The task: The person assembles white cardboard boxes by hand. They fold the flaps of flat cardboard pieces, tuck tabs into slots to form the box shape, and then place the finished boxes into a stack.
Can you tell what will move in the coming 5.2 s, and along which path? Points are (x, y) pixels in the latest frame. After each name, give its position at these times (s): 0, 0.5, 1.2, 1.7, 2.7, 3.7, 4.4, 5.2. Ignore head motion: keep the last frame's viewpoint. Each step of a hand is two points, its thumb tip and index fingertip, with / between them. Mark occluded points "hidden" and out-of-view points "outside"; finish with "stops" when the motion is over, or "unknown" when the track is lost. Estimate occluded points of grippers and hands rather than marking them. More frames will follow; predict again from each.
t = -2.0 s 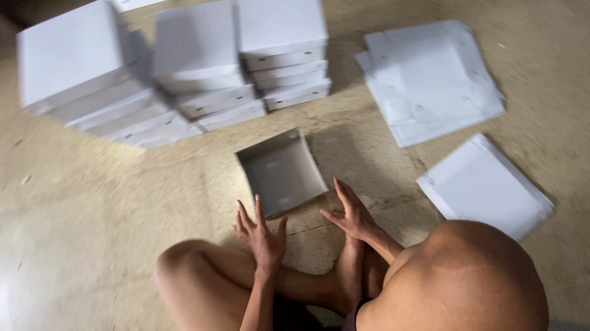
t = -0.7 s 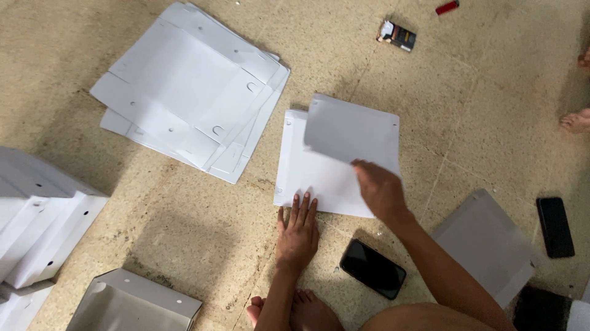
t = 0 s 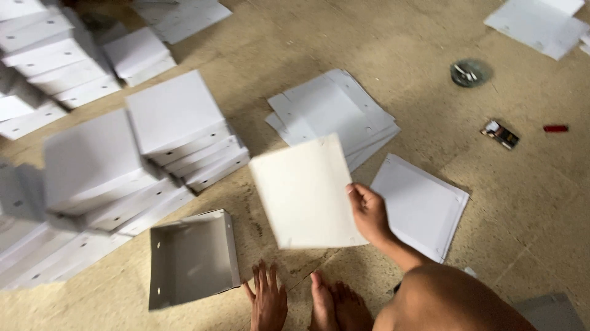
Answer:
white cardboard box lid: (307, 193) (273, 273) (272, 259) (270, 255) (270, 232) (276, 210) (279, 214) (282, 211)
left hand: (283, 287)/(274, 265) (249, 316)/(246, 298) (262, 301)/(266, 297) (257, 295)/(254, 291) (268, 287)/(258, 271) (273, 264)/(264, 248) (272, 274)/(260, 264) (272, 269)/(262, 258)
right hand: (349, 190)/(342, 196) (325, 241)/(326, 233) (336, 245)/(332, 239) (339, 258)/(335, 245) (331, 245)/(328, 247) (324, 244)/(319, 239) (322, 252)/(321, 237) (321, 249)/(322, 232)

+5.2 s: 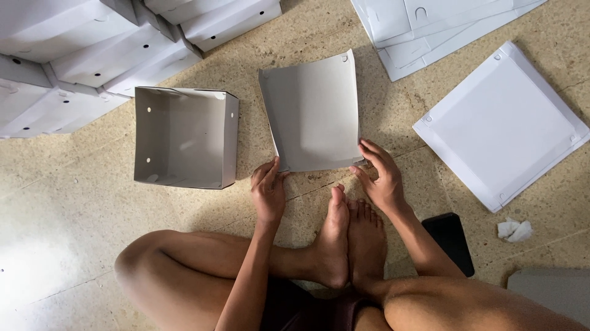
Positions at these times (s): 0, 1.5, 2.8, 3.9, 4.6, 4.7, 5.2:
white cardboard box lid: (312, 113) (297, 128) (292, 126) (309, 197) (303, 203) stops
left hand: (287, 172)/(277, 159) (336, 185)/(337, 177) (334, 180)/(337, 171) (342, 165)/(341, 158) (343, 169)/(342, 164) (342, 167)/(343, 162) (329, 160)/(334, 156)
right hand: (350, 167)/(358, 147) (343, 176)/(341, 177) (344, 189)/(337, 182) (354, 164)/(356, 154) (348, 163)/(348, 160) (349, 164)/(348, 162) (343, 173)/(340, 161)

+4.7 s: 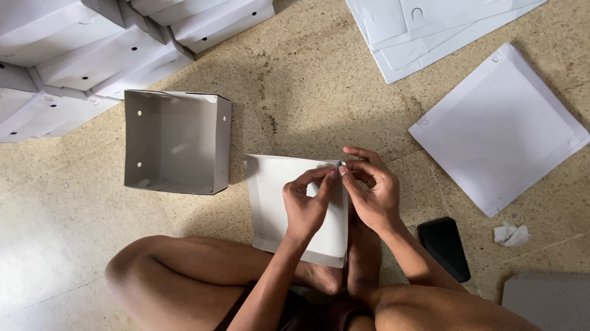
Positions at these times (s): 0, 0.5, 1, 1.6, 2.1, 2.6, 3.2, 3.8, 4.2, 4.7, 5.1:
white cardboard box lid: (298, 210) (298, 206) (309, 208) (312, 211) (308, 136) (304, 116) (314, 184) (304, 204) (305, 211) (309, 225) (316, 233)
left hand: (336, 172)/(336, 167) (323, 164)/(328, 161) (346, 172)/(351, 171) (352, 180)/(359, 178) (353, 193)/(361, 179) (270, 178)/(278, 174) (245, 222)/(219, 191) (248, 188)/(237, 170) (241, 180)/(240, 173) (228, 181)/(248, 166) (240, 177)/(265, 167)
right hand: (343, 169)/(342, 168) (336, 179)/(333, 167) (357, 178)/(360, 158) (371, 180)/(352, 174) (373, 180)/(366, 174) (355, 166)/(353, 165) (362, 150)/(360, 130) (358, 160)/(355, 146) (355, 158)/(345, 151) (354, 152)/(339, 141) (356, 150)/(340, 155)

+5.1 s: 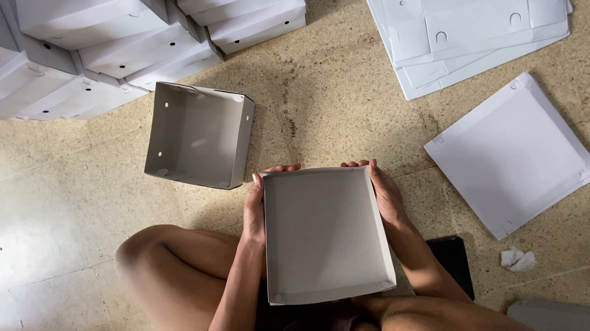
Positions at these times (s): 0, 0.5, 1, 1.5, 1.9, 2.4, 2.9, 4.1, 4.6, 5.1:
white cardboard box lid: (327, 235) (330, 240) (366, 140) (315, 136) (302, 142) (300, 146) (293, 143) (308, 195) stops
left hand: (260, 173)/(285, 166) (261, 176)/(280, 180) (339, 193)/(324, 153) (360, 194)/(358, 172) (341, 195)/(343, 186) (341, 198)/(343, 188) (337, 188)/(341, 179) (351, 177)/(350, 174) stops
right hand: (373, 159)/(356, 162) (375, 156)/(355, 168) (456, 153)/(435, 147) (367, 176)/(363, 181) (349, 190)/(350, 188) (348, 191)/(345, 190) (343, 203)/(337, 191) (359, 176)/(360, 173) (355, 178)/(358, 175) (350, 181)/(353, 178)

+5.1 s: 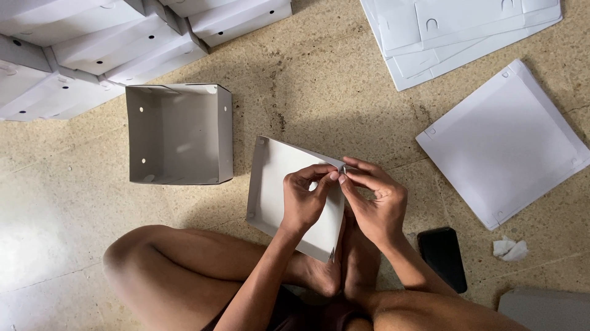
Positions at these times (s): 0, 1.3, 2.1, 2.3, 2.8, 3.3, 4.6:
white cardboard box lid: (297, 196) (308, 167) (309, 134) (309, 134) (307, 136) stops
left hand: (338, 172)/(338, 168) (357, 199)/(357, 184) (273, 186)/(270, 182) (270, 187)/(265, 183) (271, 185)/(268, 186) (277, 193)/(275, 195) (281, 190)/(275, 191)
right hand: (340, 177)/(343, 173) (380, 198)/(377, 190) (350, 184)/(350, 182) (350, 185)/(350, 183) (346, 186)/(349, 182) (275, 188)/(275, 189) (352, 183)/(350, 162)

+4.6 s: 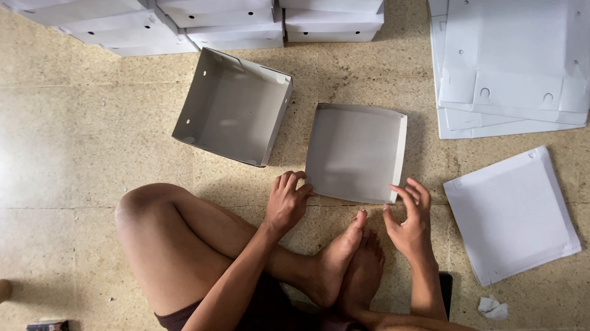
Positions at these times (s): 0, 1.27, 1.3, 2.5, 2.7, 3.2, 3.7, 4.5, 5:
open cardboard box base with holes: (234, 107) (234, 107) (234, 107) (234, 107) (234, 107) (234, 107) (278, 134) (291, 160) (283, 158)
white cardboard box lid: (356, 154) (350, 152) (349, 151) (314, 249) (316, 249) (397, 167) (297, 77) (282, 124) (275, 123)
left hand: (313, 193)/(307, 192) (317, 189)/(303, 173) (317, 189)/(302, 174) (233, 197)/(257, 183) (246, 194)/(266, 184) (192, 134)/(167, 126) (255, 169)/(216, 147) (257, 172)/(226, 137) (246, 168)/(231, 138)
right hand: (386, 206)/(392, 187) (381, 198)/(391, 189) (386, 197)/(394, 189) (367, 172)/(343, 158) (359, 181)/(338, 173) (432, 140)/(433, 125) (293, 77)/(303, 62) (267, 176)/(257, 161) (309, 177)/(355, 121)

